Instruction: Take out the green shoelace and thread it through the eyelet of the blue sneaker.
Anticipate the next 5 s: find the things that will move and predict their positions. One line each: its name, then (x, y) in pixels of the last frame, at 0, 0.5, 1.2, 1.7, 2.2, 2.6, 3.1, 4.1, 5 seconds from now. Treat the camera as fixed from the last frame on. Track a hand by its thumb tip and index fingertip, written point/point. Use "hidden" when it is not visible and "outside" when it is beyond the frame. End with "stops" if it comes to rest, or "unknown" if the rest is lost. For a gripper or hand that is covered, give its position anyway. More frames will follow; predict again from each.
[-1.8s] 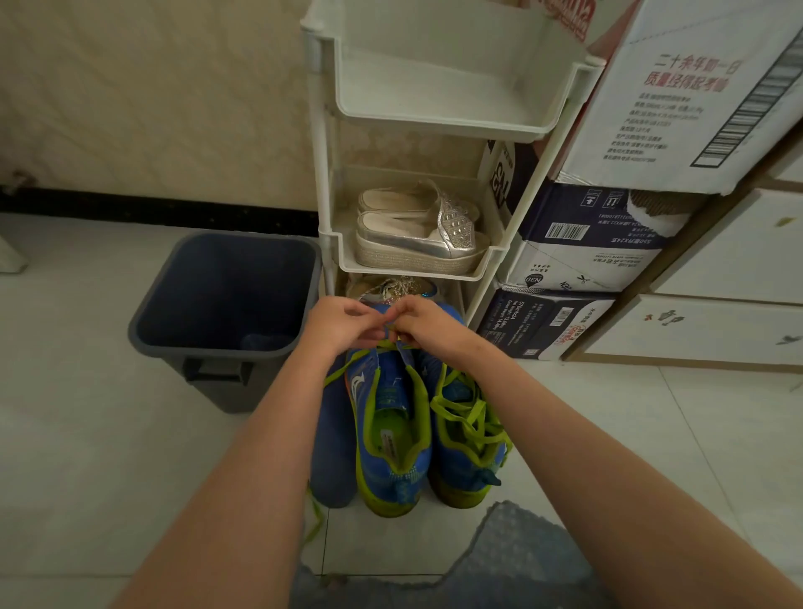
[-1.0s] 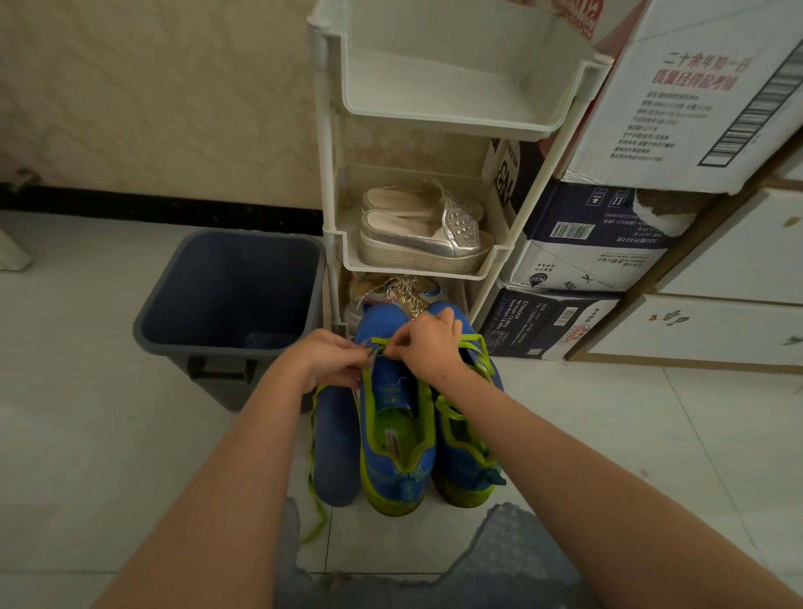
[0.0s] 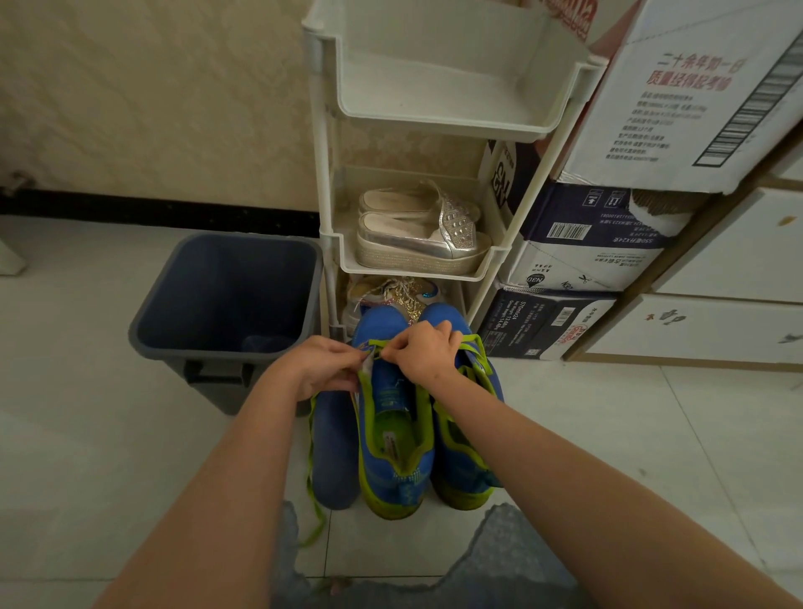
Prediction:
green shoelace: (378, 345) (376, 346) (376, 349) (346, 368) (367, 352) (376, 350) (369, 351) (373, 351) (377, 349)
blue sneaker with green trim: (394, 419) (394, 418) (391, 404) (393, 419) (394, 395) (393, 418) stops
left hand: (366, 361)/(372, 364) (372, 363)/(372, 366) (328, 332)/(332, 355) (319, 390)/(322, 404) (334, 364)/(335, 380) (369, 363)/(361, 376) (343, 371)/(353, 372) (366, 353)/(359, 354) (367, 355)/(360, 371)
right hand: (383, 344)/(384, 348) (382, 344)/(378, 350) (296, 420)/(298, 422) (369, 347)/(358, 348) (322, 394)/(312, 391) (411, 335)/(408, 330) (401, 336)/(417, 345) (387, 349)/(384, 347) (403, 325)/(415, 350)

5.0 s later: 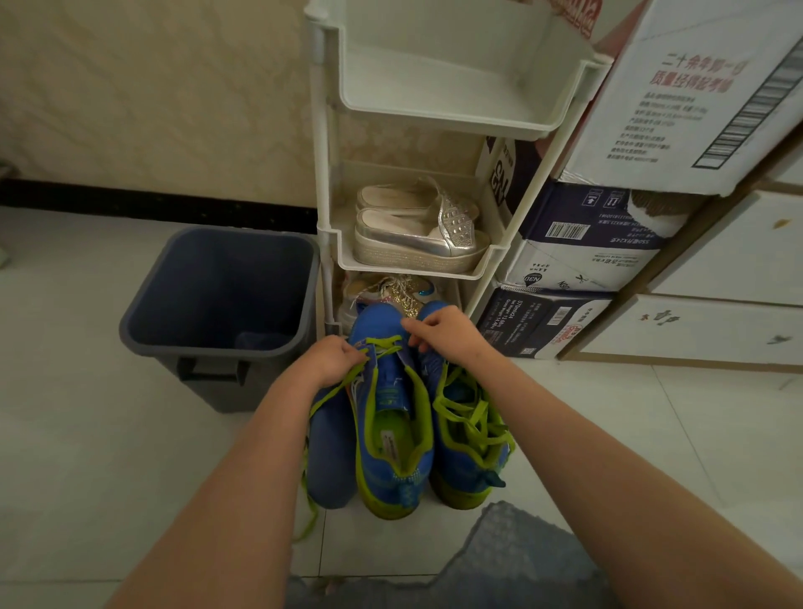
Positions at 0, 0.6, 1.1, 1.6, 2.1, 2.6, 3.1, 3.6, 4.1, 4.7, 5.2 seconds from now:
green shoelace: (375, 347) (374, 349) (374, 347) (373, 347) (376, 347) (373, 347) (357, 367) (349, 375) (368, 339) (365, 341) (370, 336)
left hand: (366, 353)/(358, 369) (364, 359)/(364, 371) (362, 350)/(362, 366) (361, 343)/(363, 362) (371, 357)/(360, 370) (364, 357)/(360, 369) (362, 362)/(352, 372) (342, 353)/(358, 354) (387, 258)/(403, 255) (328, 347)/(315, 344) (382, 264)/(415, 289)
right hand: (402, 323)/(414, 348) (389, 350)/(415, 345) (392, 337)/(414, 356) (404, 339)/(403, 340) (402, 336)/(395, 340) (409, 348)/(410, 351) (357, 335)/(352, 333) (337, 336)/(351, 351) (413, 252)/(374, 288) (427, 272)/(417, 279) (363, 359)/(353, 364)

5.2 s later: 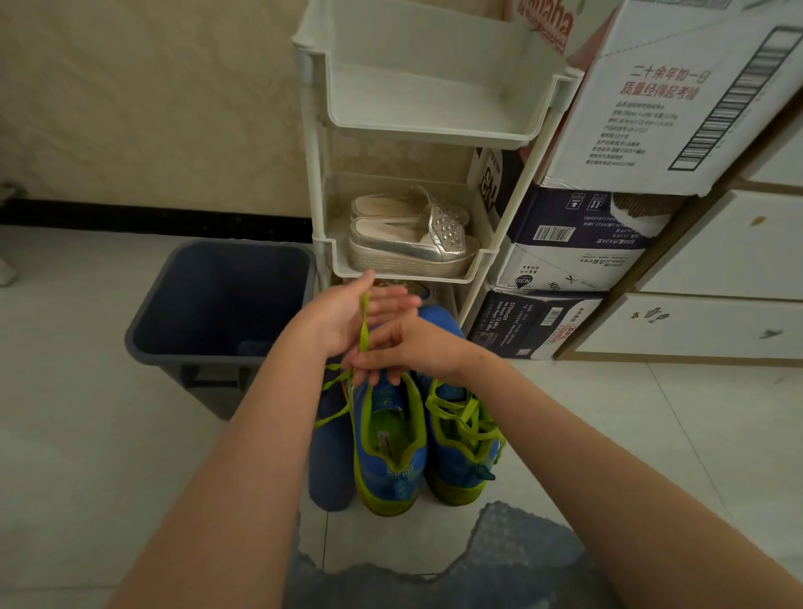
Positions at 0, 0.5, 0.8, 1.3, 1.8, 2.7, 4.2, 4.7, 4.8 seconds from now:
green shoelace: (363, 339) (356, 353) (352, 361) (355, 359) (359, 357) (386, 348) (394, 347) (384, 351) (379, 353)
left hand: (373, 271)/(405, 293) (396, 297)/(405, 306) (389, 328)/(398, 332) (366, 325)/(381, 326) (390, 328)/(391, 329) (388, 354)/(384, 350) (395, 352)/(393, 351) (375, 323)/(370, 318) (342, 322)/(350, 322)
right hand: (356, 361)/(347, 366) (389, 290)/(385, 307) (394, 304)/(388, 304) (388, 326)/(386, 340) (381, 334)/(381, 350) (410, 356)/(413, 363) (419, 352)/(409, 355) (431, 327)/(423, 338) (460, 297)/(447, 301)

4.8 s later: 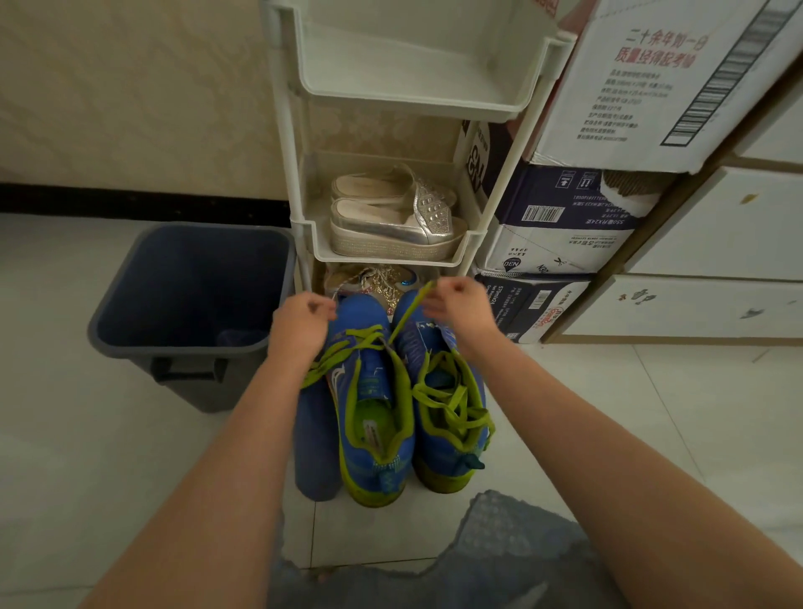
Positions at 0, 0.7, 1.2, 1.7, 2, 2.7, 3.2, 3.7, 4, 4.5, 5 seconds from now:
left hand: (324, 309)/(333, 309) (347, 344)/(336, 350) (327, 325)/(320, 322) (342, 316)/(335, 318) (318, 311)/(326, 317) (334, 336)/(345, 335) (344, 345)/(346, 339) (358, 335)/(343, 347) (351, 358)/(340, 358) (342, 358)/(340, 356) (341, 360)/(342, 359)
right hand: (448, 281)/(434, 285) (404, 331)/(408, 330) (411, 332)/(392, 325) (447, 311)/(444, 300) (418, 322)/(405, 311) (446, 313)/(446, 310) (403, 331)/(415, 338) (423, 300)/(411, 291) (377, 339)/(369, 328) (367, 340)/(360, 344) (360, 340)/(355, 345)

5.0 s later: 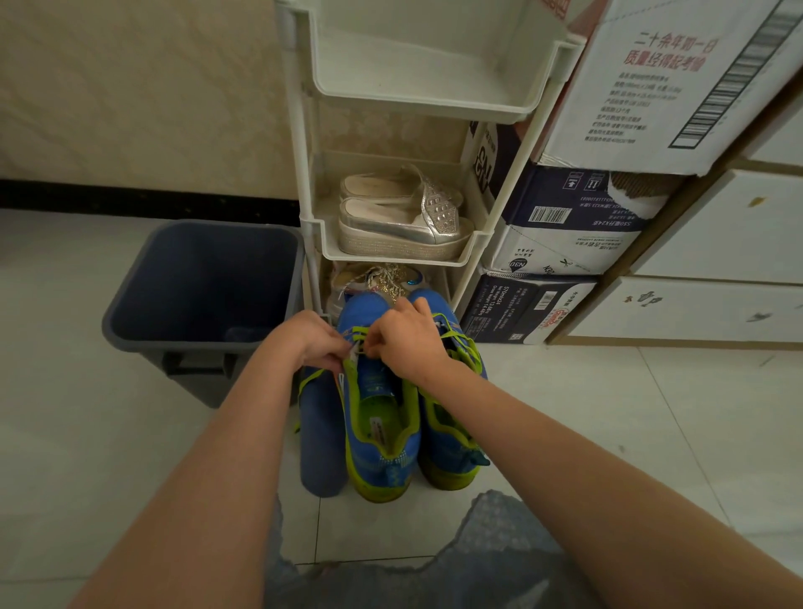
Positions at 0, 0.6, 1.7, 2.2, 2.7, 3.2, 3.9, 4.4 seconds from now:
green shoelace: (360, 335) (366, 335) (374, 339) (361, 344) (366, 339) (355, 345) (367, 341) (350, 349)
left hand: (348, 357)/(349, 356) (349, 359)/(352, 361) (318, 355)/(309, 358) (304, 332)/(318, 335) (349, 361)/(337, 377) (276, 388)/(267, 395) (356, 359)/(352, 359) (297, 381)/(294, 397)
right hand: (367, 337)/(362, 342) (361, 347)/(367, 328) (308, 408)/(292, 400) (392, 347)/(415, 350) (385, 353)/(398, 360) (390, 350)/(400, 361) (388, 350)/(394, 353) (388, 350)/(392, 351)

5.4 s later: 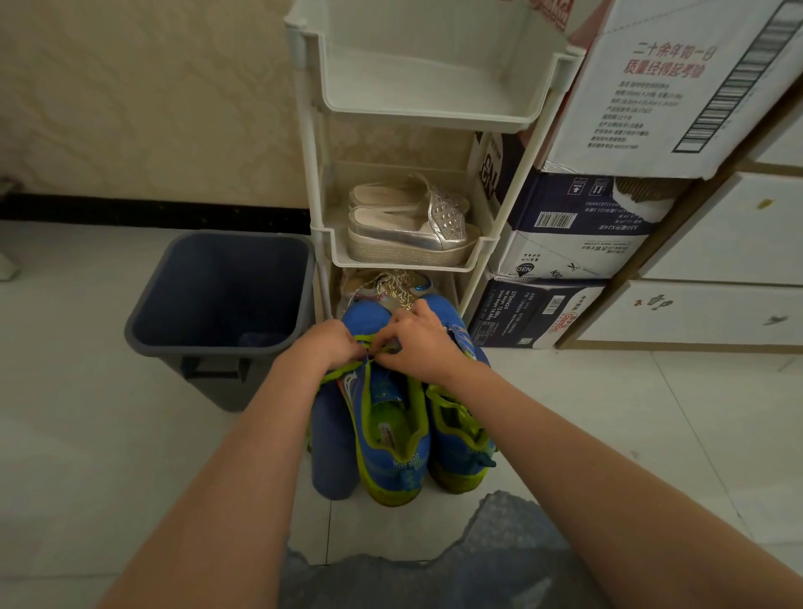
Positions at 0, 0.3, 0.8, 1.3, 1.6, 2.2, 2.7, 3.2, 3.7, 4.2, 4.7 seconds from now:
green shoelace: (358, 354) (361, 351) (359, 352) (360, 352) (337, 378) (336, 385) (365, 341) (376, 345) (367, 347) (363, 350) (353, 353)
left hand: (366, 353)/(350, 360) (364, 357)/(345, 374) (357, 365)/(346, 372) (364, 366)/(345, 367) (357, 373)/(342, 371) (383, 375)/(346, 367) (354, 385)/(368, 329) (352, 280)/(373, 318) (367, 268)/(391, 274) (348, 303)/(377, 301) (390, 304)/(396, 317)
right hand: (372, 347)/(366, 345) (369, 346)/(370, 350) (365, 352)/(370, 352) (368, 341)/(364, 344) (351, 345)/(338, 344) (350, 338)/(355, 347) (387, 289)/(388, 311) (381, 307)/(368, 298) (393, 313)/(375, 321) (389, 296)/(380, 302) (381, 329)/(378, 312)

